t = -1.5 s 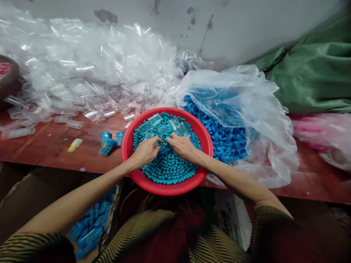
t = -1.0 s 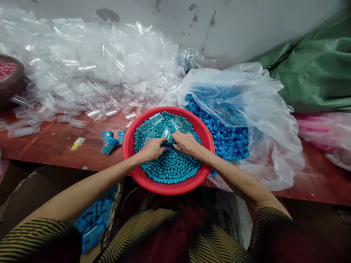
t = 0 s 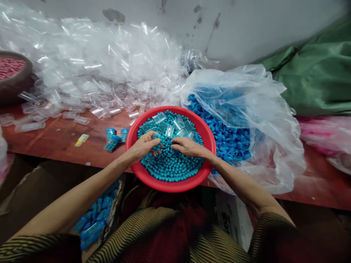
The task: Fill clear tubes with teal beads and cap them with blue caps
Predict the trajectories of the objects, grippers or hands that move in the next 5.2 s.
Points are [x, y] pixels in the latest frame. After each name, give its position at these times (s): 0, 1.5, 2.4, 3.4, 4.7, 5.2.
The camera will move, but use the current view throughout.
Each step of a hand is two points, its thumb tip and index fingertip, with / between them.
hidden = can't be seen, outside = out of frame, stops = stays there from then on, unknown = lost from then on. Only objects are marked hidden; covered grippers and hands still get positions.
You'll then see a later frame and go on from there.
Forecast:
clear plastic tube: [157, 142] [166, 148] [170, 143] [168, 148] [125, 140] [87, 163]
blue cap: hidden [170, 146] [176, 139] [170, 146] [126, 132] [83, 159]
clear plastic tube: hidden hidden hidden hidden [176, 138] [177, 128]
left hand: [164, 140]/[161, 138] [172, 153]/[170, 147] [174, 150]/[172, 138] [173, 150]/[172, 145] [130, 137]/[127, 129] [142, 137]/[144, 130]
right hand: [170, 147]/[171, 149] [177, 147]/[172, 146] [180, 144]/[177, 146] [179, 147]/[175, 136] [179, 144]/[176, 137] [177, 139]/[177, 139]

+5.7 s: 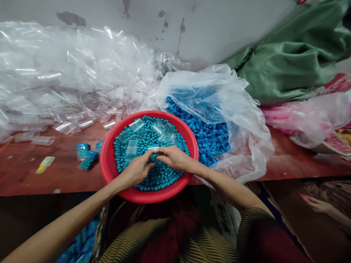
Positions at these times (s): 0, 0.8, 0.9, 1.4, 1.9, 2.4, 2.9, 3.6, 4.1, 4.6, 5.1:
clear plastic tube: [154, 155] [149, 163] [149, 164] [150, 158] [149, 155] [150, 155] [150, 158] [151, 159] [148, 158] [149, 155] [146, 156]
blue cap: hidden hidden hidden [158, 156] [163, 152] [155, 154] [154, 155] [154, 158] [150, 154] [151, 151] [146, 152]
left hand: [154, 163]/[158, 154] [158, 160]/[159, 156] [158, 160]/[159, 156] [156, 161]/[156, 152] [156, 158]/[156, 149] [157, 161]/[158, 146] [157, 162]/[159, 148] [158, 162]/[160, 153] [156, 158]/[155, 151] [157, 157]/[157, 145] [156, 155]/[156, 153]
right hand: [160, 154]/[155, 151] [176, 146]/[178, 148] [175, 145]/[177, 148] [163, 154]/[161, 154] [165, 151]/[168, 151] [160, 154]/[165, 155] [160, 154]/[165, 155] [158, 156]/[163, 159] [163, 152]/[164, 143] [148, 172]/[150, 141] [144, 177]/[145, 145]

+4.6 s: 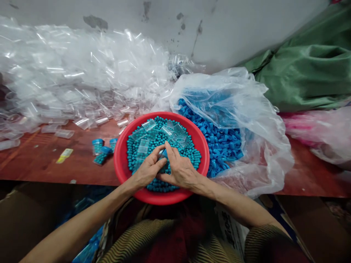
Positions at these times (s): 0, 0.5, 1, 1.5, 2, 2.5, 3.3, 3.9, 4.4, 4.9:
clear plastic tube: [162, 156] [160, 157] [87, 160] [48, 185] hidden hidden hidden hidden hidden hidden
blue cap: [165, 153] [160, 154] [99, 168] [37, 182] hidden hidden hidden hidden hidden hidden
clear plastic tube: hidden hidden hidden hidden hidden hidden [153, 130] [158, 148] [153, 150] [164, 145]
left hand: [169, 159]/[169, 146] [168, 157]/[167, 154] [96, 154]/[93, 146] [119, 145]/[120, 139] [159, 146]/[159, 137] [163, 139]/[162, 137] [162, 135]/[155, 141] [166, 138]/[163, 139] [160, 163]/[158, 153] [173, 154]/[168, 141]
right hand: [158, 173]/[162, 142] [154, 178]/[158, 146] [168, 158]/[164, 155] [138, 163]/[137, 165] [180, 152]/[173, 145] [170, 136]/[166, 135] [171, 150]/[170, 153] [166, 139]/[157, 139] [164, 147]/[161, 146] [170, 146]/[164, 144]

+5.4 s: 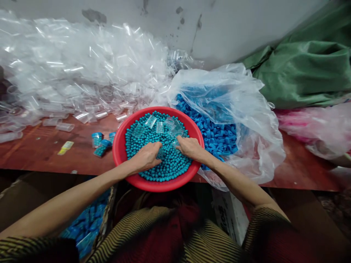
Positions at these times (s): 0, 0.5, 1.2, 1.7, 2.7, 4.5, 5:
left hand: [160, 160]/[161, 150] [164, 169]/[169, 158] [166, 164]/[166, 150] [167, 163]/[164, 149] [166, 165]/[165, 151] [170, 150]/[173, 139] [175, 155]/[164, 135]
right hand: [176, 147]/[178, 142] [173, 154]/[164, 143] [179, 133]/[175, 132] [176, 139]/[177, 136] [167, 148]/[166, 150] [160, 132]/[159, 134] [158, 133]/[157, 138]

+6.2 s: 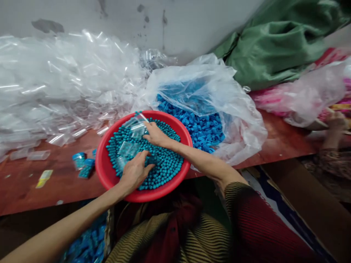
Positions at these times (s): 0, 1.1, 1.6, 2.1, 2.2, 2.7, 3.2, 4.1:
handful of blue caps: hidden [198, 130] [184, 114] [163, 136] [167, 136] stops
left hand: [153, 164]/[151, 157] [153, 163]/[152, 160] [154, 166]/[155, 163] [153, 166]/[154, 160] [152, 167]/[151, 160] [152, 165]/[151, 163] [156, 167]/[153, 166] [151, 160]/[149, 156]
right hand: [145, 136]/[141, 124] [196, 122]/[197, 122] [184, 114]/[183, 115] [164, 141]/[160, 139] [163, 157]/[159, 155] [156, 169]/[151, 165] [156, 172]/[160, 168] [153, 155]/[145, 153]

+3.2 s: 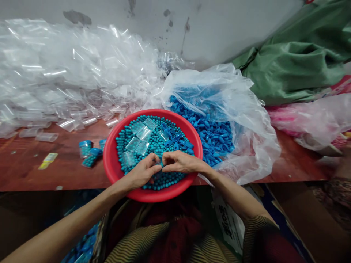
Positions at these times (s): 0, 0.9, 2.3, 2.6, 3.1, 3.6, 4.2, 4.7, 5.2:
clear plastic tube: [159, 164] [155, 158] [151, 158] [151, 158] [156, 158] [151, 159] [120, 164] [92, 168] [92, 168]
blue cap: hidden [158, 152] [154, 152] [153, 151] [157, 151] [149, 154] [123, 159] [100, 164] [100, 164]
left hand: [164, 167]/[160, 166] [159, 159]/[157, 155] [158, 157]/[155, 149] [160, 156]/[155, 147] [163, 157]/[162, 146] [157, 156]/[158, 152] [90, 150]/[80, 138] [161, 162]/[160, 157] [162, 162]/[164, 155]
right hand: [163, 172]/[167, 168] [163, 154]/[153, 150] [161, 156]/[155, 155] [160, 147]/[157, 135] [153, 174]/[155, 141] [148, 179]/[146, 146] [162, 163]/[160, 152] [184, 140]/[182, 140] [176, 146]/[176, 148]

